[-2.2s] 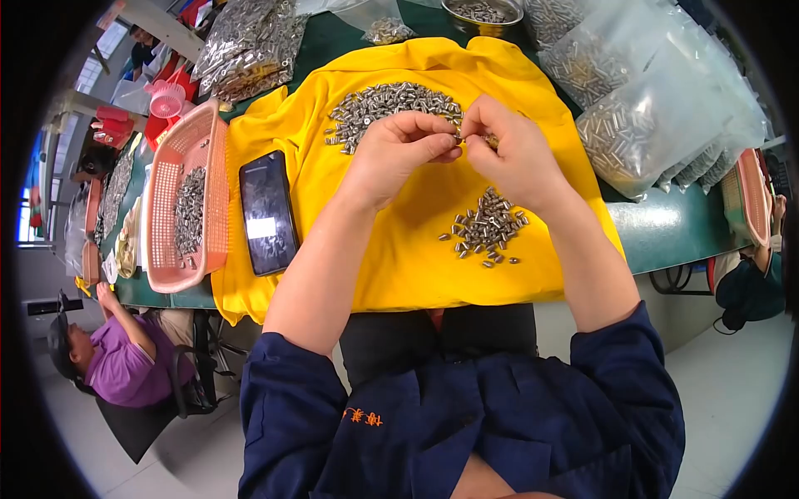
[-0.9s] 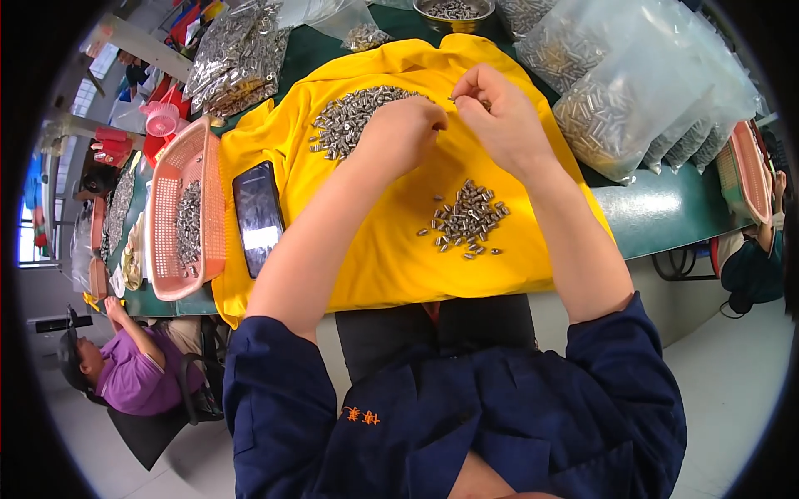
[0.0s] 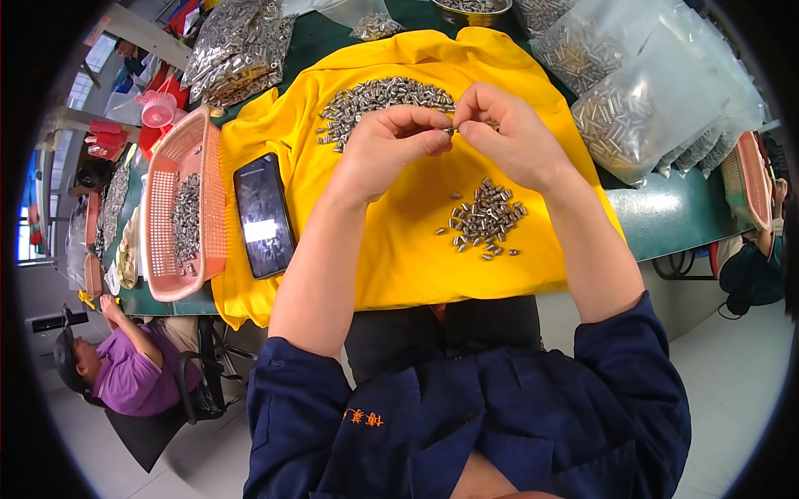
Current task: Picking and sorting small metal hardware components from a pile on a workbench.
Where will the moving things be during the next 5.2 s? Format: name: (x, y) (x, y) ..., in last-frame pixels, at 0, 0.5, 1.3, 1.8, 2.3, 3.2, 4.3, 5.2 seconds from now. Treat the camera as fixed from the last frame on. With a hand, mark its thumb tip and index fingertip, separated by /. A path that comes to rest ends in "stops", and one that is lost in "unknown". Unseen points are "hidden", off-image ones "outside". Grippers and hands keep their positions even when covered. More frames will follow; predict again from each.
thin metal pins: (491, 126) (489, 127) (475, 109) (496, 121) (487, 131) (507, 101) (493, 124) (486, 133)
left hand: (439, 134)/(445, 120) (441, 136)/(447, 122) (437, 134)/(443, 123) (438, 125)/(442, 112) (445, 130)/(450, 119) (455, 118)/(460, 116) (438, 127)/(445, 116) (446, 136)/(450, 124)
right hand: (467, 126)/(465, 123) (467, 132)/(468, 125) (481, 110)/(482, 105) (468, 123)/(469, 120) (468, 129)/(467, 120) (481, 95)/(483, 92) (469, 127)/(466, 125) (467, 136)/(470, 128)

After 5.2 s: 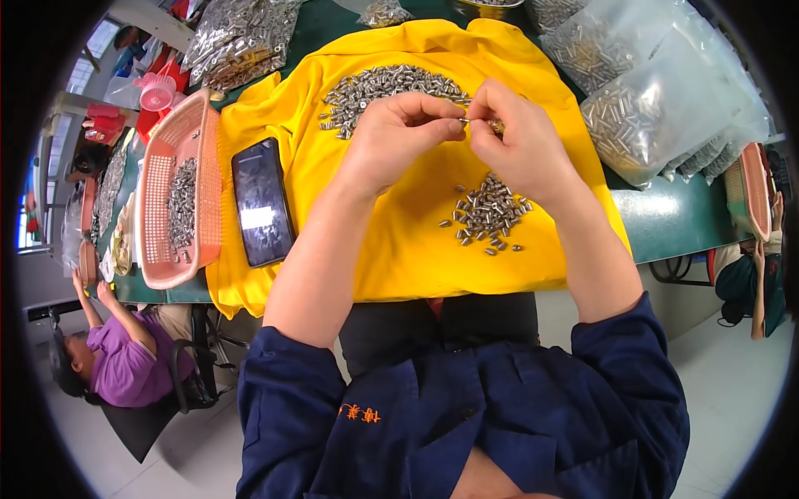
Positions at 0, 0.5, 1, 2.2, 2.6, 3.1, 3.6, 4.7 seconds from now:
thin metal pins: (494, 126) (495, 122) (500, 117) (500, 82) (520, 93) (504, 113) (497, 122) (502, 113)
left hand: (452, 127)/(457, 115) (452, 131)/(452, 121) (443, 115)/(450, 103) (460, 182)/(475, 175) (437, 108)/(445, 103) (447, 113)/(450, 104) (451, 126)/(455, 115) (437, 108)/(445, 98)
right hand: (475, 128)/(478, 120) (475, 123)/(478, 116) (476, 116)/(480, 114) (506, 83)/(504, 84) (493, 86)/(496, 85) (484, 111)/(482, 109) (478, 123)/(477, 117) (478, 114)/(477, 110)

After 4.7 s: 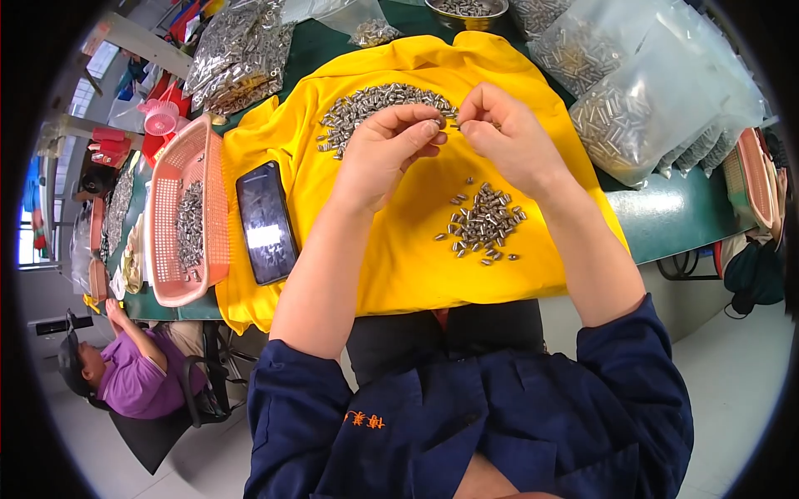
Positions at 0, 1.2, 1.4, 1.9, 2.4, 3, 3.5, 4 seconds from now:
thin metal pins: (489, 125) (519, 102) (521, 96) hidden hidden (497, 122) stops
left hand: (427, 125)/(434, 114) (480, 215)/(489, 204) (457, 141)/(463, 130) (445, 119)/(443, 121) (445, 139)/(447, 129) (445, 131)/(451, 118) (446, 133)/(449, 122) (436, 127)/(442, 113)
right hand: (466, 128)/(465, 124) (495, 97)/(494, 93) (496, 93)/(497, 87) (490, 106)/(491, 101) (477, 119)/(478, 111) (472, 125)/(472, 123) (466, 124)/(468, 125) (472, 117)/(473, 117)

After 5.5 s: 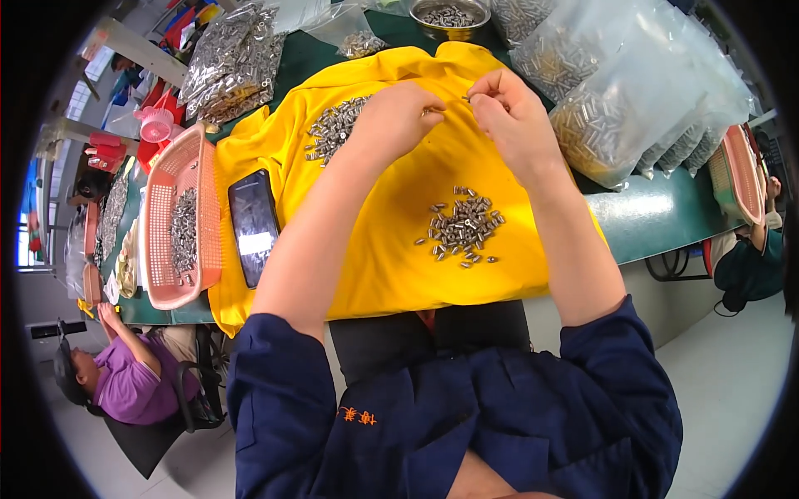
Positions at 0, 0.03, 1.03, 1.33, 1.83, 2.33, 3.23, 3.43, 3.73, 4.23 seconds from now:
thin metal pins: (467, 97) (464, 96) (475, 130) (471, 127) hidden hidden (468, 139) (471, 131) hidden hidden
left hand: (436, 122)/(439, 113) (435, 117)/(437, 109) (424, 137)/(428, 125) (427, 136)/(431, 126) (428, 148)/(431, 137) (423, 149)/(429, 137) (424, 137)/(430, 126) (424, 135)/(429, 125) (430, 159)/(437, 150) (486, 252)/(503, 226)
right hand: (477, 99)/(472, 98) (475, 98)/(472, 97) (452, 131)/(451, 130) (451, 131)/(450, 127) (445, 138)/(449, 134) (453, 130)/(454, 128) (449, 135)/(451, 134) (445, 130)/(447, 128) (470, 104)/(468, 104) (459, 99)/(456, 98)

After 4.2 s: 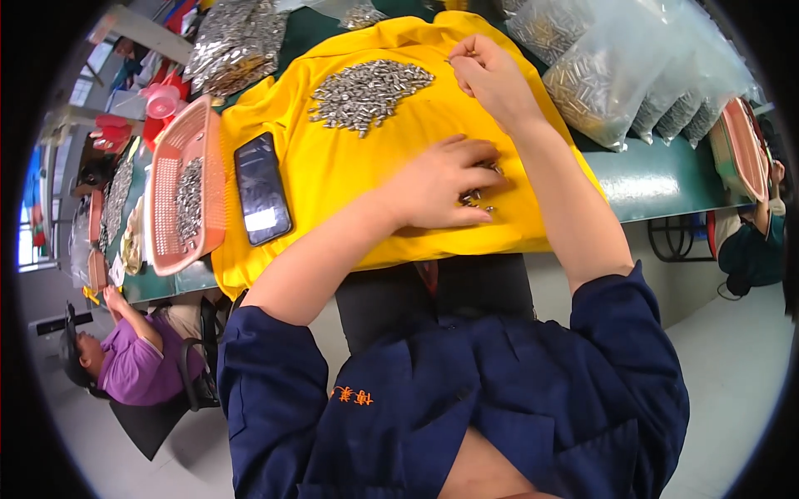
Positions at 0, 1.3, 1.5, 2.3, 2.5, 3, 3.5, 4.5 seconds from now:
handful of small metal parts: (476, 190) (477, 182) (470, 144) (180, 138) (169, 179) hidden hidden hidden
handful of small metal parts: hidden hidden (443, 188) (443, 188) (443, 188) (443, 188) (448, 191) (448, 220)
left hand: (485, 207)/(500, 181) (487, 189)/(479, 179) (492, 151)/(483, 143) (170, 102)/(175, 124) (164, 154)/(173, 158) (200, 113)/(211, 105) (431, 167)/(432, 152) (456, 220)/(490, 225)
right hand: (454, 62)/(452, 61) (497, 127)/(500, 120) (499, 123)/(502, 116) (537, 110)/(535, 108) (538, 111)/(537, 108) (507, 125)/(504, 117) (466, 171)/(455, 158) (461, 218)/(442, 211)

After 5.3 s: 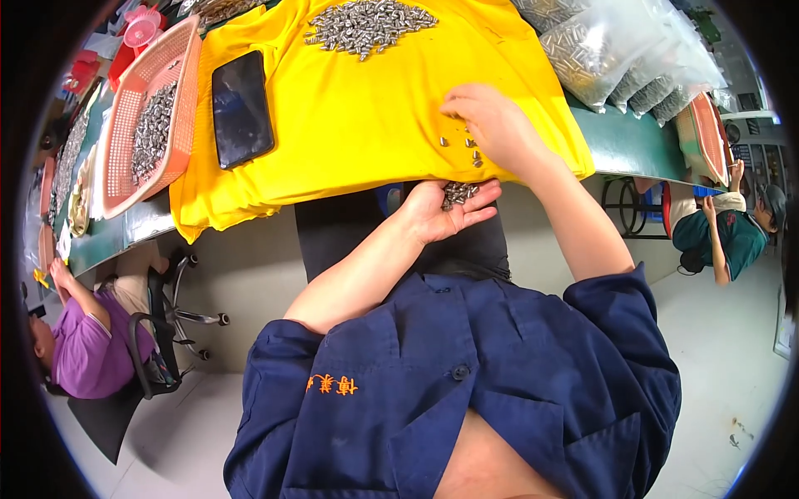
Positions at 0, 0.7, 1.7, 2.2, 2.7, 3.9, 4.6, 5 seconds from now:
yellow cloth: (375, 106) (375, 106) (375, 106) (375, 106) (369, 110) (370, 104) (398, 86) (398, 86)
large heap of small metal parts: (367, 24) (367, 24) (367, 24) (367, 24) (365, 35) (375, 31) (381, 10) (381, 10)
handful of small metal parts: (459, 193) (461, 195) (171, 145) hidden hidden hidden hidden hidden
thin metal pins: hidden hidden (498, 133) (493, 86) hidden hidden hidden hidden
left hand: (452, 164)/(484, 168) (458, 164)/(485, 168) (173, 103)/(178, 115) (156, 96)/(152, 85) (318, 13)/(315, 9) (307, 46)/(319, 36) (396, 63)/(396, 60) (390, 69)/(388, 67)
right hand: (472, 119)/(450, 108) (482, 177)/(458, 165) (497, 143)/(490, 122) (493, 92)/(486, 76) (412, 3)/(419, 3) (443, 41)/(442, 36) (452, 22)/(447, 17) (434, 31)/(430, 24)

